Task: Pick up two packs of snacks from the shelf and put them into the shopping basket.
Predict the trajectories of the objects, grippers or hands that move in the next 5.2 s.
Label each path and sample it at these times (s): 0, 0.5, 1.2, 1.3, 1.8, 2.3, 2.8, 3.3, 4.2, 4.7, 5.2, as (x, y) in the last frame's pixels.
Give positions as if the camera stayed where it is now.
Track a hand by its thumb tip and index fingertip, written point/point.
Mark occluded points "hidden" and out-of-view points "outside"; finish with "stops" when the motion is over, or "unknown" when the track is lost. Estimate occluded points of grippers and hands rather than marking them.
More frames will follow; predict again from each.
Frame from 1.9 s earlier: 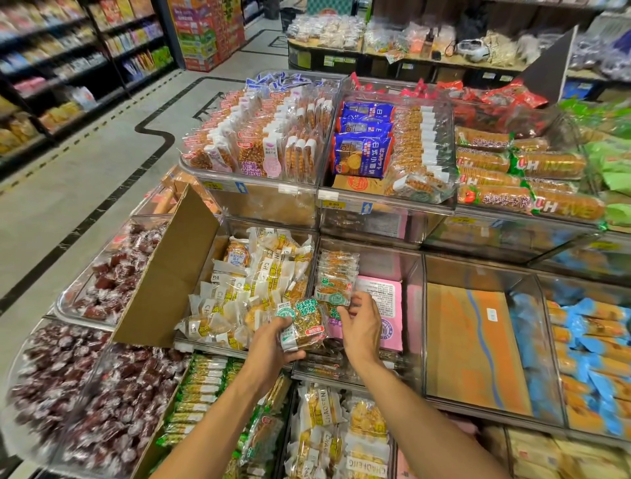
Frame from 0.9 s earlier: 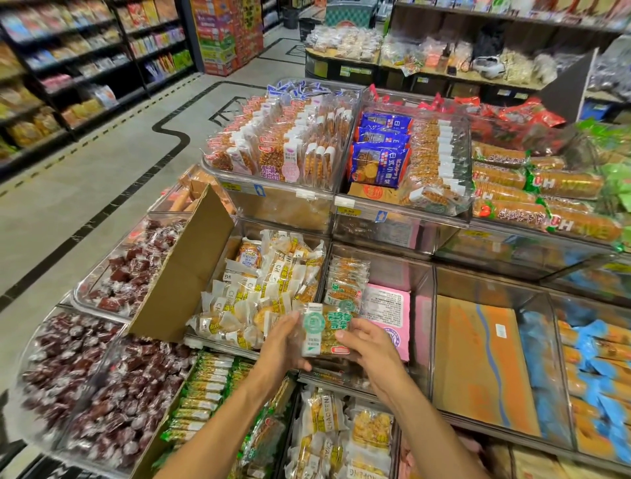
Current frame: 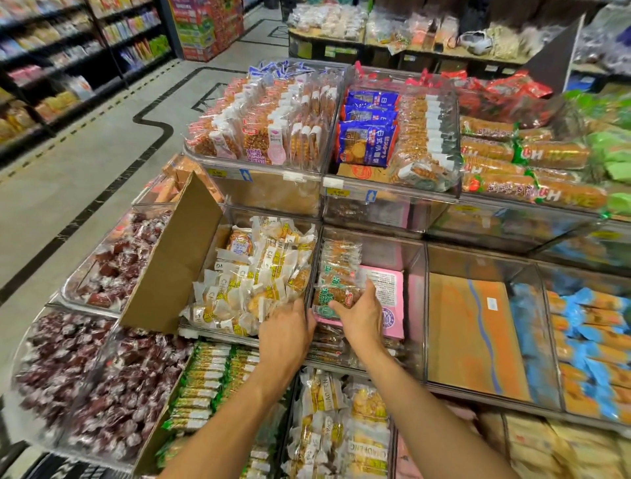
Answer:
left hand: (310, 307)/(301, 315) (309, 305)/(300, 308) (308, 306)/(298, 311) (308, 305)/(298, 311) (309, 305)/(299, 310) (308, 306)/(299, 312) (310, 306)/(300, 313) (314, 305)/(302, 309) (586, 377)/(550, 350) outside outside
right hand: (328, 303)/(362, 282) (325, 306)/(363, 281) (325, 304)/(354, 292) (329, 313)/(358, 290) (324, 298)/(360, 281) (325, 293)/(357, 276) (327, 307)/(355, 283) (343, 297)/(370, 279) outside outside unknown

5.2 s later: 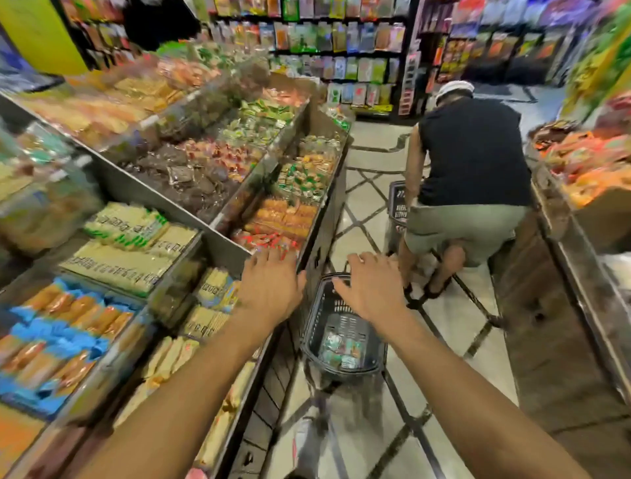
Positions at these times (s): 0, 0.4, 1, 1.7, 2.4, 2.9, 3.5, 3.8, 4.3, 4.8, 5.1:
clear snack pack with teal label: (353, 348) (353, 348) (353, 348) (353, 348) (353, 343) (352, 340) (367, 312) (381, 280) (386, 225) (302, 222) (220, 254)
clear snack pack with teal label: (334, 342) (334, 342) (334, 342) (334, 342) (335, 341) (336, 339) (338, 312) (348, 284) (342, 232) (260, 245) (171, 312)
left hand: (301, 274)/(287, 260) (339, 252)/(330, 238) (350, 270)/(342, 266) (337, 326)/(332, 325) (337, 341)/(327, 334) (340, 339)/(330, 337) (346, 304)/(330, 313) (357, 282)/(352, 282) (352, 225)/(344, 232) (271, 233)/(262, 242) (181, 293)/(173, 303)
right hand: (332, 278)/(352, 264) (362, 256)/(380, 252) (372, 269)/(383, 272) (355, 331)/(362, 329) (353, 343)/(364, 348) (348, 339)/(357, 343) (362, 308)/(367, 315) (376, 275)/(380, 285) (383, 222)/(382, 230) (297, 212)/(298, 220) (216, 250)/(217, 256)

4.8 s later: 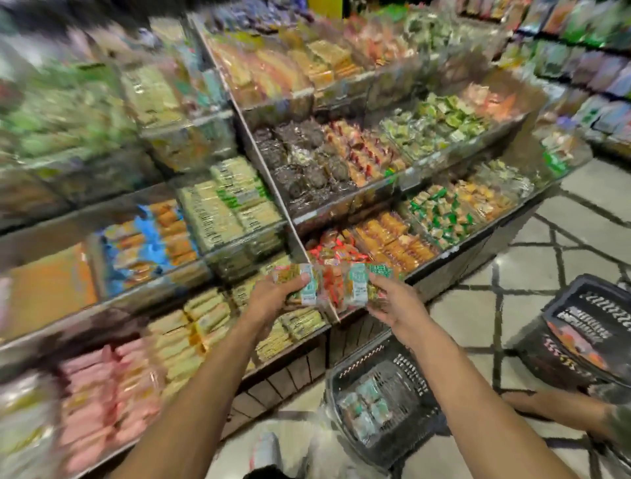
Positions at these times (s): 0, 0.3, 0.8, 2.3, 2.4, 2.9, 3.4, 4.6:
clear snack pack with teal label: (369, 283) (254, 268) (30, 342) outside outside outside outside outside
clear snack pack with teal label: (296, 283) (167, 299) outside outside outside outside outside outside
left hand: (313, 279)/(307, 279) (182, 289)/(183, 289) outside outside outside outside outside outside
right hand: (365, 272)/(372, 275) (246, 265)/(254, 266) (15, 339)/(27, 339) outside outside outside outside outside

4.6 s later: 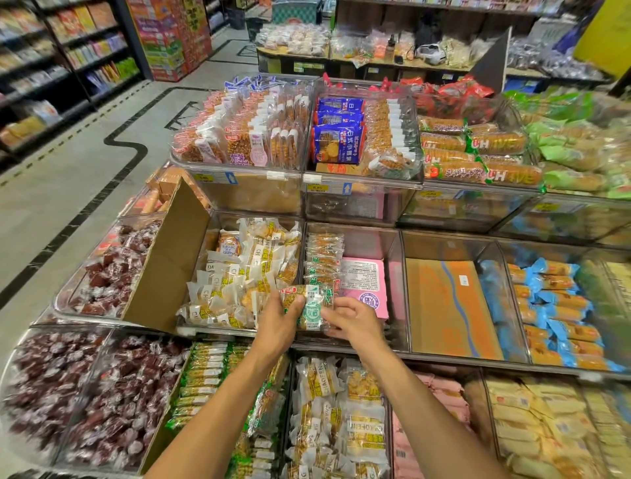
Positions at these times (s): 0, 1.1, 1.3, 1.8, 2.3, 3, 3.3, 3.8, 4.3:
clear snack pack with teal label: (307, 305) (319, 322) (319, 321) stops
left hand: (304, 289)/(292, 283) (293, 302)/(289, 316) (292, 302)/(289, 316) (293, 303)/(289, 318) (292, 303)/(289, 317) (291, 304)/(288, 317) (292, 305)/(289, 317) (291, 303)/(288, 318) (296, 301)/(290, 317)
right hand: (322, 310)/(330, 301) (320, 332)/(344, 305) (322, 330)/(340, 305) (322, 325)/(340, 308) (318, 339)/(340, 308) (316, 325)/(343, 290) (317, 326)/(340, 295) (316, 325)/(342, 293) (321, 321)/(344, 294)

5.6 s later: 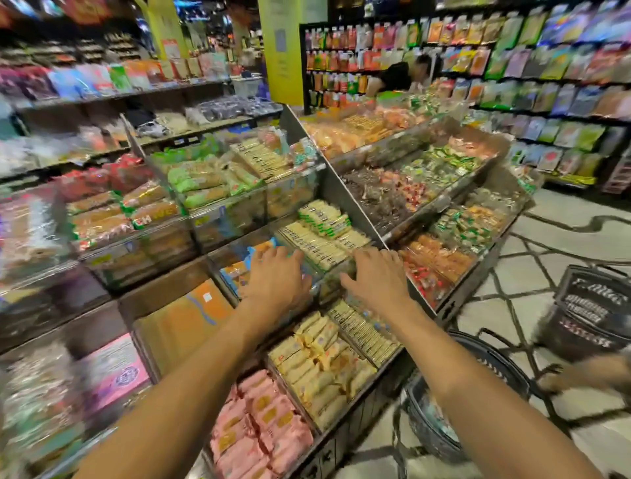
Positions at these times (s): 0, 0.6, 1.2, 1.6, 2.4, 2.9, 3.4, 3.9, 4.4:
clear snack pack with teal label: hidden (451, 436) (451, 436) (451, 436) (451, 436) (450, 434) (448, 439) (451, 431) (510, 389)
clear snack pack with teal label: hidden (432, 420) (432, 420) (432, 420) (432, 420) (432, 421) (430, 424) (433, 418) (472, 377)
left hand: (309, 272)/(296, 258) (469, 267)/(452, 258) (494, 293)/(488, 283) (500, 319)/(490, 311) (453, 396)/(446, 388) (435, 419)/(427, 407) (434, 419)/(422, 404) (435, 418)/(430, 406) (479, 374)/(471, 374)
right hand: (339, 272)/(355, 257) (496, 282)/(518, 279) (533, 309)/(552, 316) (527, 344)/(540, 350) (470, 402)/(476, 408) (453, 429)/(464, 436) (453, 437)/(457, 442) (450, 425)/(456, 430) (514, 387)/(516, 390)

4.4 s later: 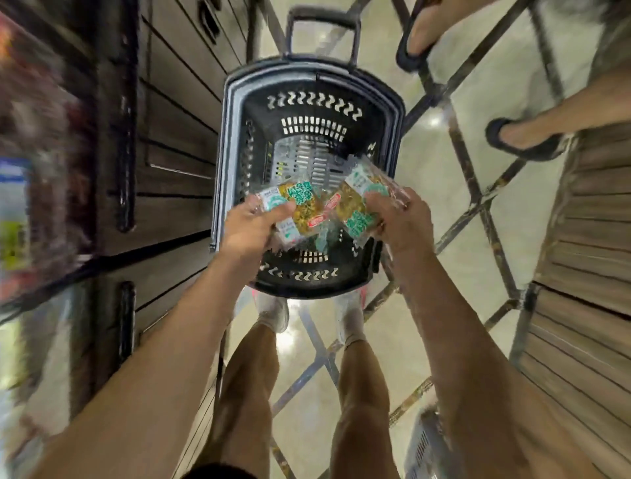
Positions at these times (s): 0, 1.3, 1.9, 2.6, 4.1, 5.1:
clear snack pack with teal label: (362, 201) hidden hidden hidden hidden outside

